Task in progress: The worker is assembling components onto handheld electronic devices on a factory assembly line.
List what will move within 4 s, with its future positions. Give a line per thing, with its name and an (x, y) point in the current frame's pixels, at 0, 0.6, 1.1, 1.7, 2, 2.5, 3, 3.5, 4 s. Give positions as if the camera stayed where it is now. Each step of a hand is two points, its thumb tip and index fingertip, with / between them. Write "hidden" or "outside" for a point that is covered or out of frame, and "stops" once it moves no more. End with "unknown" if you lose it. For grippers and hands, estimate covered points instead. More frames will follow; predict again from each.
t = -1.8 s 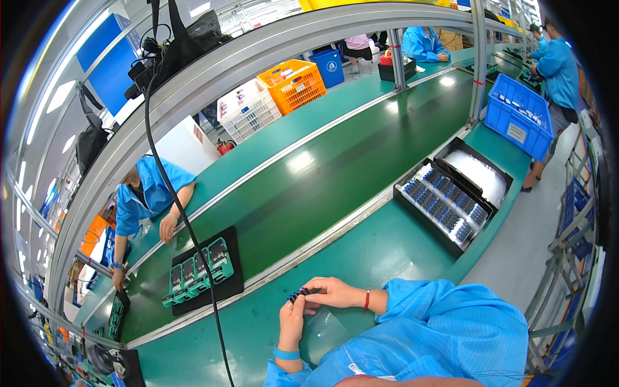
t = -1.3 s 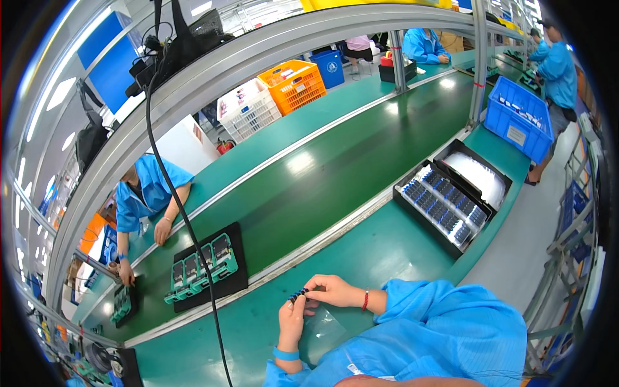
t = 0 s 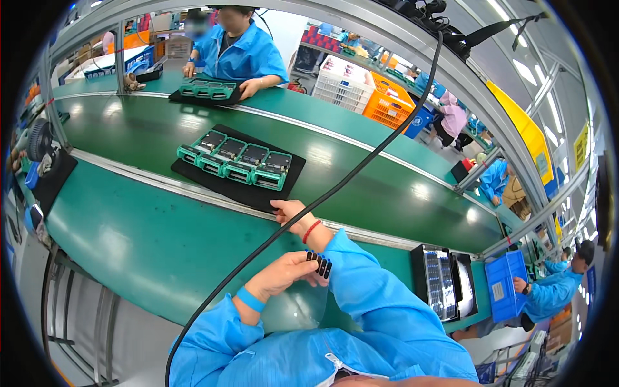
clear film strip with small black components: (318, 266) (337, 295) (318, 288) (298, 279) (303, 217) (302, 245) (286, 234) (306, 264) (277, 261)
black foam mat: (239, 168) (333, 242) (352, 245) (341, 247) stops
green handheld terminal: (202, 147) (202, 147) (282, 223) (290, 223) (296, 212) (329, 238) stops
green handheld terminal: (223, 156) (223, 156) (313, 233) (315, 232) (308, 176) (294, 213) (293, 214) (295, 228) (295, 228)
green handheld terminal: (247, 163) (247, 163) (345, 238) (345, 238) (401, 192) (390, 236) (383, 240) stops
green handheld terminal: (273, 169) (273, 169) (373, 237) (372, 240) (393, 229) (364, 244) (358, 249) (361, 240) (361, 240)
left hand: (315, 262)/(324, 268) (329, 289)/(326, 294) (311, 278)/(312, 270) (308, 271)/(306, 262) (304, 179)/(303, 186) (287, 236)/(296, 235) (274, 203)/(281, 205) (299, 263)/(297, 265) (277, 258)/(270, 264)
right hand: (272, 199)/(276, 207) (383, 278)/(384, 278) (358, 271)/(363, 247) (354, 268)/(358, 250) (416, 203)/(405, 203) (391, 254)/(377, 246) (365, 282)/(388, 245) (362, 273)/(371, 257) (321, 262)/(326, 258)

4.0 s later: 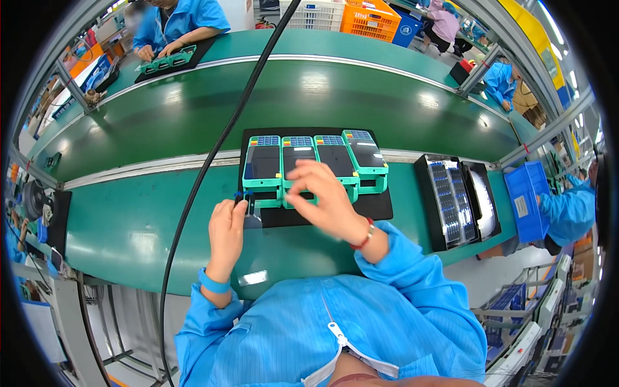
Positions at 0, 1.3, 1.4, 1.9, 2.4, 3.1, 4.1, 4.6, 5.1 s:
clear film strip with small black components: (249, 208) (278, 212) (279, 207) (301, 218) (299, 202) (329, 216) (338, 204) (354, 213) (362, 214)
left hand: (246, 206)/(244, 213) (273, 217)/(271, 215) (272, 210)/(272, 208) (293, 220)/(286, 218) (292, 213)/(285, 213) (320, 218)/(314, 216) (331, 209)/(330, 214) (348, 211)/(343, 220) (359, 210)/(353, 208)
right hand: (290, 199)/(293, 193) (292, 211)/(293, 202) (294, 211)/(298, 205) (312, 185)/(315, 180) (311, 179)/(318, 165) (354, 182)/(358, 178) (346, 207)/(349, 202) (359, 212)/(360, 204) (378, 171)/(381, 169)

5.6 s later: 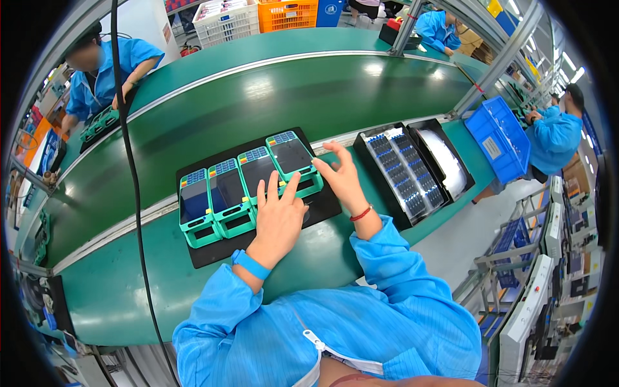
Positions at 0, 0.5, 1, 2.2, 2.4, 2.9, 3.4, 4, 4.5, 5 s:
clear film strip with small black components: (286, 225) (266, 230) (224, 231) (241, 220) (241, 221) (233, 226) (232, 230) (241, 229) (237, 223) (240, 222)
black foam mat: (253, 196) (249, 197) (242, 142) (260, 102) stops
green handheld terminal: (293, 161) (296, 74) stops
left hand: (302, 209)/(293, 209) (257, 222)/(256, 227) (213, 227)/(224, 237) (233, 221)/(238, 231) (233, 221)/(238, 230) (223, 220)/(231, 226) (228, 224)/(235, 232) (234, 226)/(239, 234) stops
right hand: (314, 165)/(325, 147) (314, 191)/(314, 192) (252, 155)/(245, 172) unknown

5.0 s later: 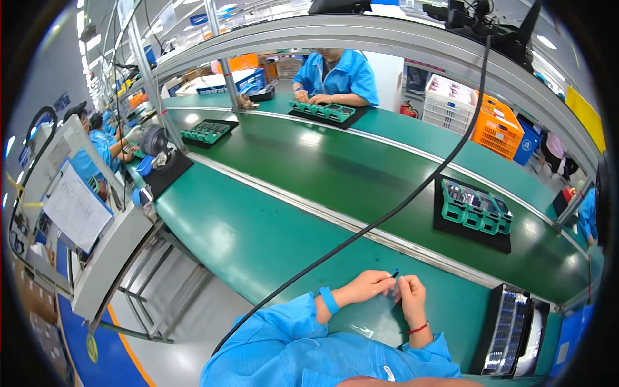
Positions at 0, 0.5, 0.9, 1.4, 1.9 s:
clear film strip with small black components: (395, 283) (391, 282) (387, 282) (384, 279) (382, 280)
left hand: (392, 281)/(388, 288) (389, 279)/(385, 286) (385, 279)/(382, 286) (381, 277)/(378, 284) (379, 277)/(377, 283)
right hand: (400, 279)/(397, 284) (396, 276)/(395, 287) (393, 277)/(392, 290) (389, 275)/(388, 287) (388, 275)/(385, 287)

